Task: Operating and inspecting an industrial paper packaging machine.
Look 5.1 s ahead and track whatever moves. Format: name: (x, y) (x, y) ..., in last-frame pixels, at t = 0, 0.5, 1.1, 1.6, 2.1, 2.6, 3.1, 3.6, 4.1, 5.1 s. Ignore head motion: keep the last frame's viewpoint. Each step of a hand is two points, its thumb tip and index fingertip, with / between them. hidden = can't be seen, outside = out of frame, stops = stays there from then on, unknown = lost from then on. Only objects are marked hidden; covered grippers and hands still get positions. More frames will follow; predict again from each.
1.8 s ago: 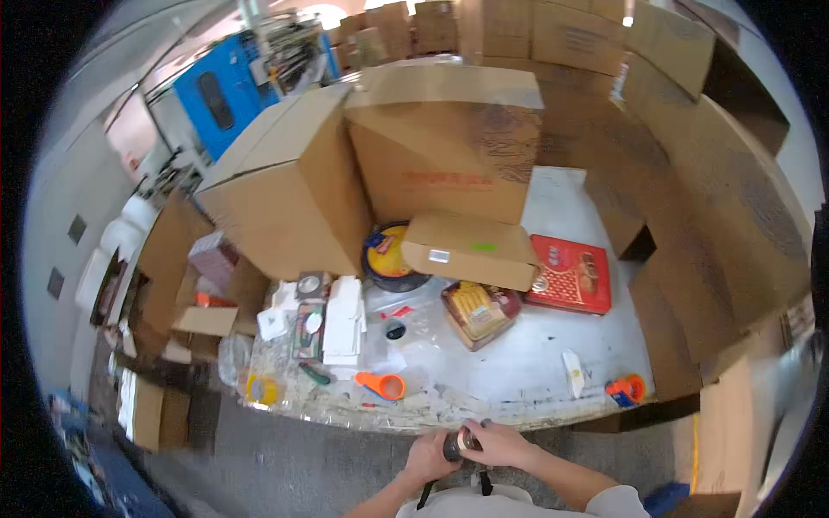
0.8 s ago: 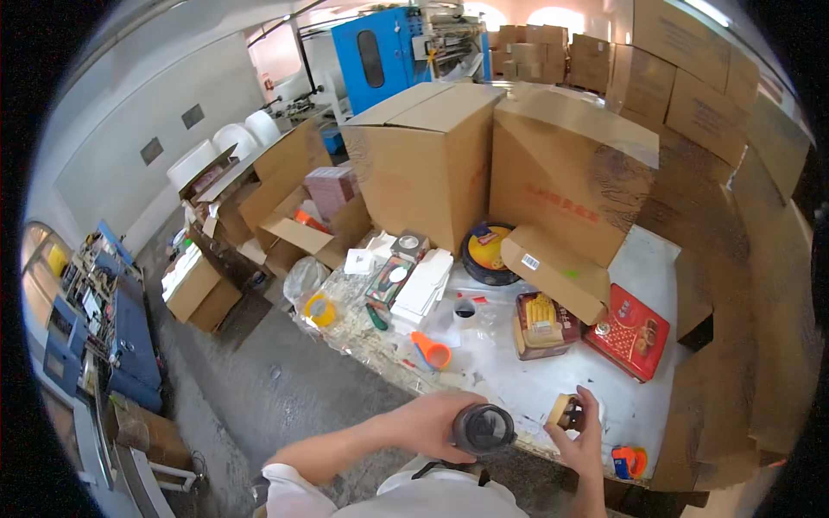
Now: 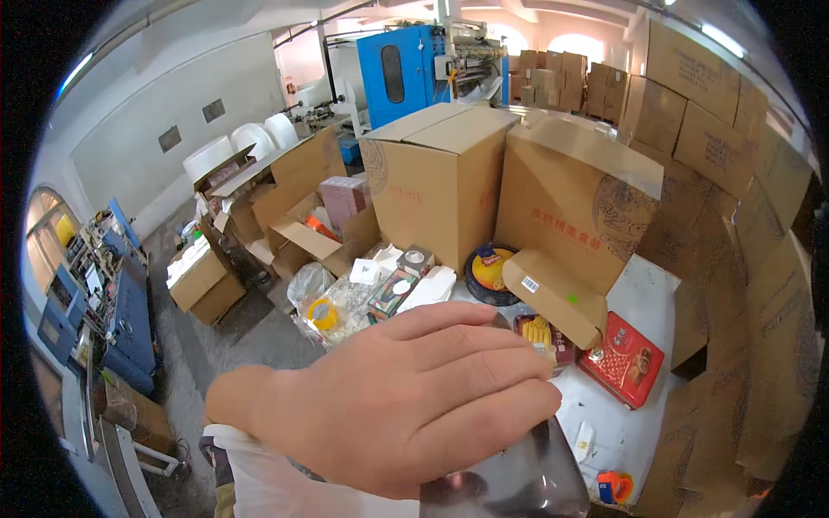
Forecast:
dark translucent water bottle: (499, 447) (515, 423) (493, 429) (506, 429) (512, 455) (489, 455) (475, 385) (465, 455) (470, 442) (482, 453)
gold and black bottle cap: hidden hidden hidden hidden hidden hidden (532, 428) (483, 447) (498, 441) (502, 454)
left hand: (501, 425)/(546, 400) (544, 422)/(582, 394) (528, 432)/(596, 393) (535, 434)/(601, 396) (556, 450)/(646, 410) (511, 441)/(586, 397) (483, 416)/(485, 360) (472, 475)/(473, 443) (474, 466)/(475, 429) (477, 471)/(488, 440)
right hand: (524, 452)/(540, 435) (513, 452)/(527, 439) (511, 446)/(525, 433) (511, 446)/(525, 432) (510, 450)/(523, 436) (512, 452)/(538, 433) (517, 442)/(544, 411) (481, 470)/(480, 437) (485, 455)/(505, 429) (488, 466)/(518, 444)

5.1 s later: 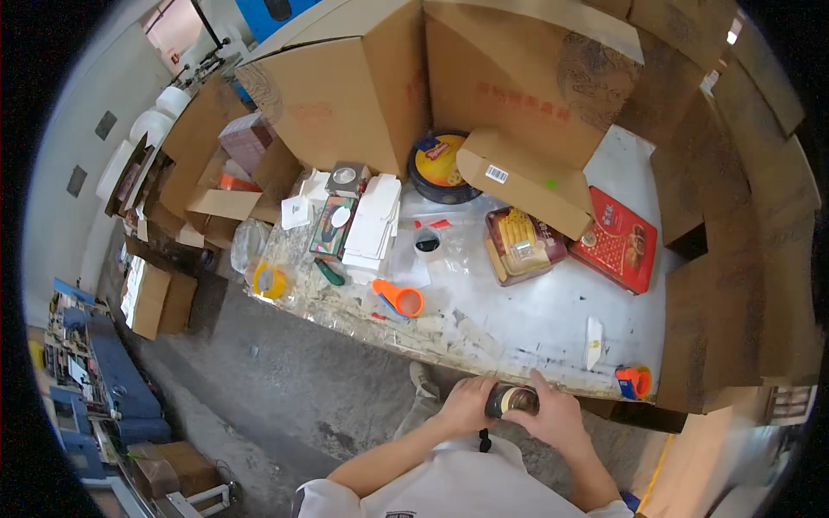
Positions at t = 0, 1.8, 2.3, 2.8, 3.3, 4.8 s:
left hand: (499, 417)/(500, 381) (310, 444)/(314, 446) (259, 436)/(268, 439) (214, 425)/(221, 429) (174, 413)/(181, 419) (172, 409)/(176, 412)
right hand: (513, 423)/(536, 382) (259, 394)/(260, 387) (205, 371)/(208, 366) (168, 357)/(172, 352) (153, 359)/(158, 356) (118, 406)/(123, 406)

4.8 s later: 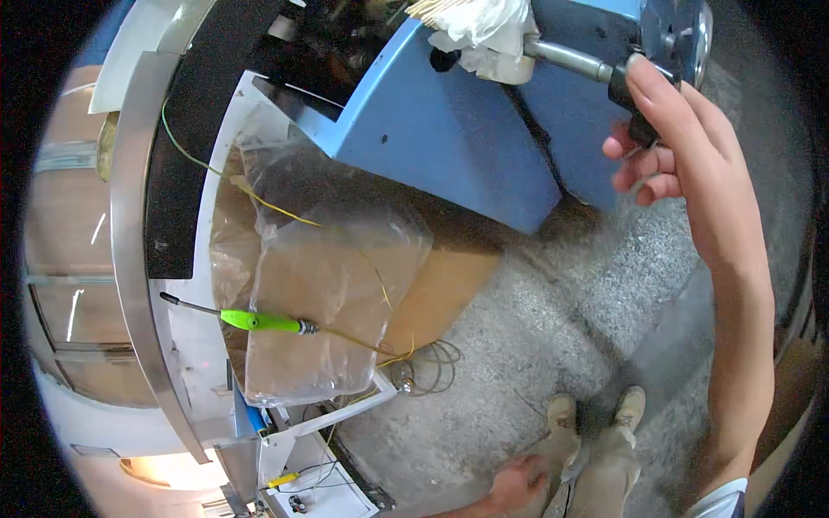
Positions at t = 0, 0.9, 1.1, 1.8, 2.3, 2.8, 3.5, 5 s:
black star knob on metal shaft: (641, 101) (646, 99) (644, 106) (643, 107) (645, 97) (645, 98) (652, 94) (663, 129)
left hand: (550, 476)/(544, 458) (556, 481)/(553, 471) (556, 481)/(552, 469) (555, 487)/(552, 472) (552, 491)/(550, 474) (550, 492)/(547, 481) (552, 493)/(549, 483) (561, 498)/(557, 486)
right hand: (626, 62)/(623, 105) (659, 29)/(618, 95) (627, 43)/(621, 115) (631, 51)/(627, 135) (640, 59)/(637, 125) (622, 133)/(643, 95) (632, 109)/(637, 92) (658, 104)/(662, 126)

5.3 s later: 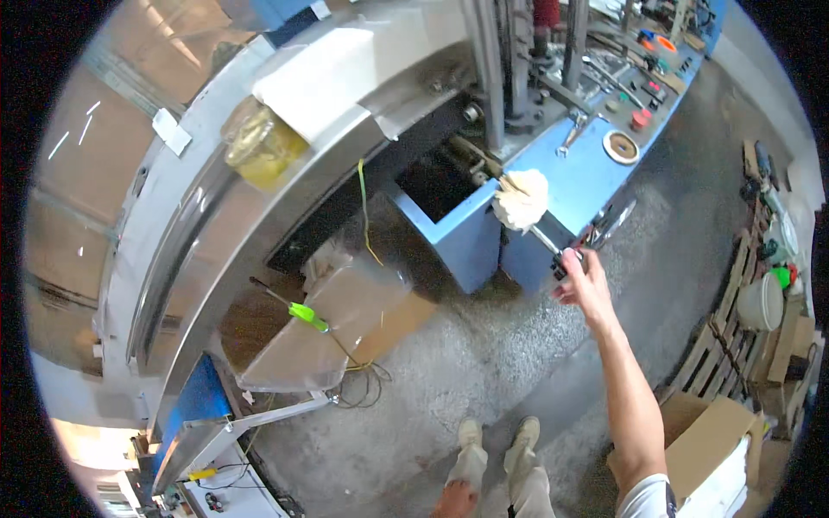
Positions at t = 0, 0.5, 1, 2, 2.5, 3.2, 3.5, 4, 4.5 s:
right hand: (568, 254)/(568, 260) (561, 257)/(566, 259) (556, 266)/(578, 253) (569, 254)/(559, 277) (567, 251)/(548, 264) (555, 260)/(560, 265) (570, 248)/(551, 270) stops

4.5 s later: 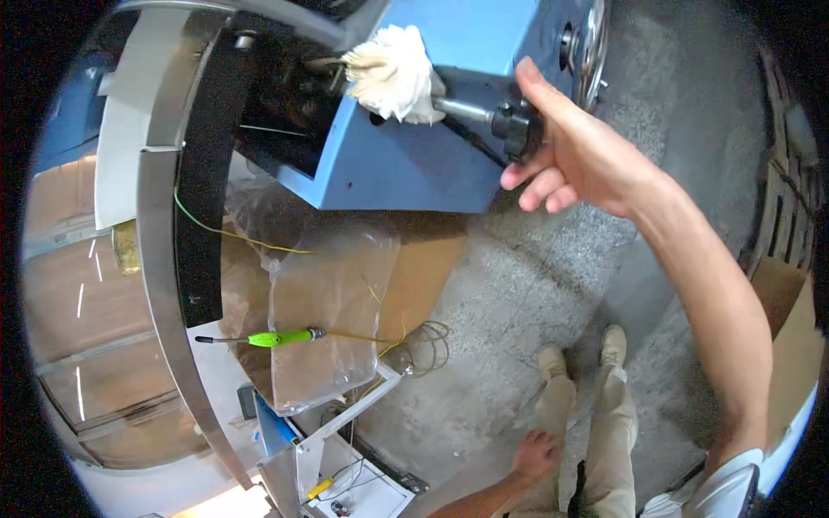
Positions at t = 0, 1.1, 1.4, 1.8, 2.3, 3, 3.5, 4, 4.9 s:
black star knob on metal shaft: (517, 128) (497, 190) (516, 174) (520, 124) (504, 110) (489, 106) (507, 98) (488, 100) (501, 85)
left hand: (559, 451)/(557, 439) (518, 148)/(515, 197) (547, 134)/(545, 148) (539, 85)/(536, 97) (523, 83)/(522, 100) (518, 98)/(507, 112) (517, 71)/(516, 97) (512, 86)/(497, 111) (513, 62)/(506, 86)
right hand: (487, 100)/(500, 150) (787, 215)/(792, 227) unknown

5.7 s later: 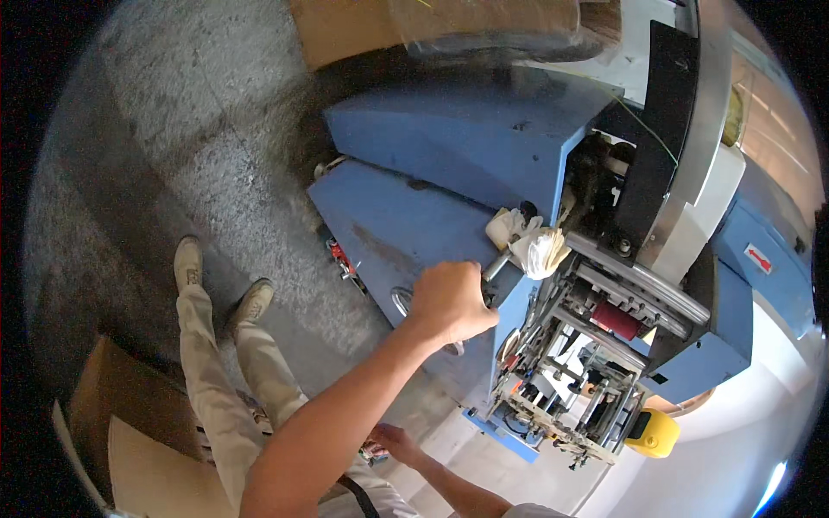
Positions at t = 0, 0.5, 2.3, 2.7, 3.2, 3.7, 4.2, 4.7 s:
black star knob on metal shaft: (477, 287) (484, 282) (445, 279) (446, 274) (426, 267) (429, 271) (428, 265) (428, 261)
left hand: (489, 309)/(474, 292) (483, 299)/(477, 284) (472, 305)/(455, 289) (462, 301)/(441, 275) (424, 241)/(429, 275) (437, 251)/(434, 275) (445, 271)/(431, 273) (447, 274)/(430, 271)

